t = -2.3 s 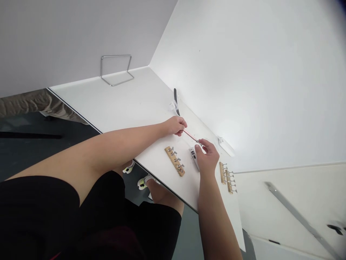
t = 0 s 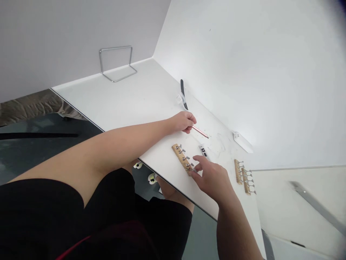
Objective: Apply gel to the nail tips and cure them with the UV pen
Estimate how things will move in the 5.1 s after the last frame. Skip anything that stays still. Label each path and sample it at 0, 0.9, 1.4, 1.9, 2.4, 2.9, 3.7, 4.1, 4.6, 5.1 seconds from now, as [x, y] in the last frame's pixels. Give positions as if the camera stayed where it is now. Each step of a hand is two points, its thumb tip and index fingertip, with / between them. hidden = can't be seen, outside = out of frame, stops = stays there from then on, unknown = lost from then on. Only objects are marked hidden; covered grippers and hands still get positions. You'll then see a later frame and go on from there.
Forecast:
white UV pen: [204, 153] [204, 153] [204, 153] [210, 159] [226, 158] [233, 149] [241, 159] [245, 163] [245, 167] [239, 162]
right hand: [194, 171]/[193, 160] [192, 175]/[198, 163] [197, 174]/[206, 159] [211, 164]/[217, 159] [239, 156]/[243, 154] [247, 150]/[249, 145] [234, 157]/[248, 147] [230, 162]/[253, 149] [235, 166]/[256, 154] [238, 161]/[251, 149]

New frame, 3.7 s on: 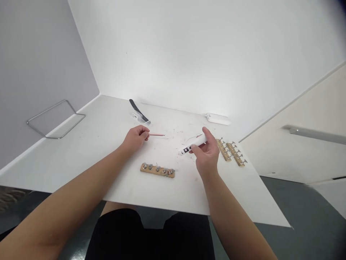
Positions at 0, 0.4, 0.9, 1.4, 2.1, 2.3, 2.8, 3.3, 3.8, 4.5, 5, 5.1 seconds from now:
white UV pen: [195, 145] [195, 149] [187, 156] [176, 156] [167, 148] [167, 147] [165, 150] [160, 158] [152, 162] [143, 156] [143, 156] [146, 156]
right hand: [193, 145]/[202, 129] [191, 152]/[201, 130] [192, 155]/[196, 136] [190, 150]/[188, 136] [180, 146]/[178, 130] [181, 145]/[179, 130] [180, 151]/[176, 136] [176, 153]/[171, 141] [172, 155]/[167, 144] [159, 157]/[159, 138] [161, 156]/[160, 139] [163, 156]/[162, 139]

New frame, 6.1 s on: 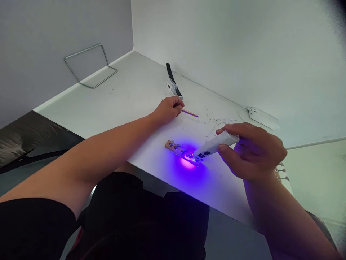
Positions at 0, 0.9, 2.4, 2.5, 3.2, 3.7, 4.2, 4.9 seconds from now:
white UV pen: [215, 145] [203, 143] [220, 138] [219, 138] [204, 136] [201, 135] [209, 135] [223, 138]
right hand: [218, 146]/[226, 130] [206, 147]/[217, 134] [228, 132]/[235, 119] [226, 133]/[235, 120] [212, 136]/[221, 123] [209, 136]/[219, 122] [217, 133]/[226, 117] [231, 130]/[239, 117]

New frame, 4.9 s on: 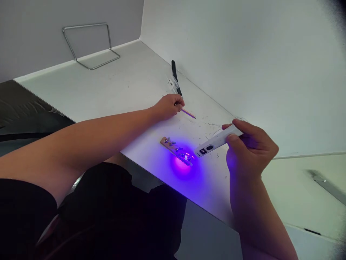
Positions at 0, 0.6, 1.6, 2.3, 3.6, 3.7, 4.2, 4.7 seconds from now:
thin pink stick: [187, 113] [187, 112] [191, 116] [190, 124] [202, 131] stops
white UV pen: [218, 140] [231, 142] [233, 156] [235, 155] [234, 155] [233, 155] [235, 155] [244, 154]
wooden nail tip holder: [176, 152] [176, 152] [176, 152] [176, 152] [176, 152] [177, 152] [173, 147] [180, 135]
left hand: [180, 108]/[182, 108] [180, 108]/[181, 107] [182, 110]/[181, 109] [180, 119]/[181, 118] unknown
right hand: [227, 134]/[236, 122] [242, 139]/[256, 127] [240, 154]/[257, 149] [242, 154]/[255, 150] [243, 152]/[252, 148] [243, 151]/[252, 148] [248, 151]/[256, 148] [258, 153]/[267, 149]

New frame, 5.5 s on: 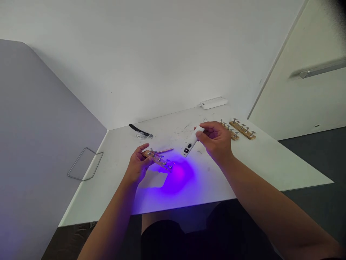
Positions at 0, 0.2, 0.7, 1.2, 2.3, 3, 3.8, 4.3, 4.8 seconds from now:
white UV pen: [193, 142] [194, 142] [192, 138] [184, 143] [181, 140] [181, 146] [179, 145] stops
wooden nail tip holder: [159, 161] [162, 160] [168, 157] [166, 161] [162, 164] [160, 161] [159, 161] [159, 164] [164, 162]
left hand: [153, 157]/[149, 145] [155, 153]/[151, 145] [161, 146]/[161, 145] [161, 149]/[162, 146] [159, 152]/[162, 147] [157, 148]/[158, 145] [157, 148]/[160, 145] [158, 150]/[161, 146] [159, 152]/[160, 144]
right hand: [198, 134]/[200, 127] [198, 133]/[201, 127] [198, 129]/[200, 124] [189, 134]/[190, 129] [188, 135]/[192, 131] [187, 139]/[188, 135] stops

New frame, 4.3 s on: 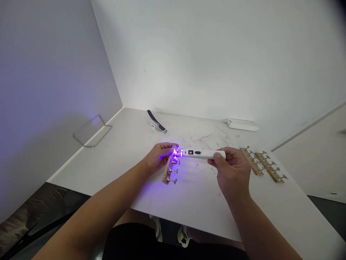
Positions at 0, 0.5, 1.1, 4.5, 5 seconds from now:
white UV pen: [203, 154] [205, 155] [210, 153] stops
wooden nail tip holder: [170, 166] [176, 165] [178, 168] [178, 172] [178, 172]
left hand: [175, 151]/[179, 148] [175, 153]/[177, 144] [174, 161]/[173, 153] unknown
right hand: [215, 153]/[219, 151] [219, 153]/[222, 151] [224, 154]/[228, 150] [219, 153]/[223, 150] [221, 153]/[225, 149]

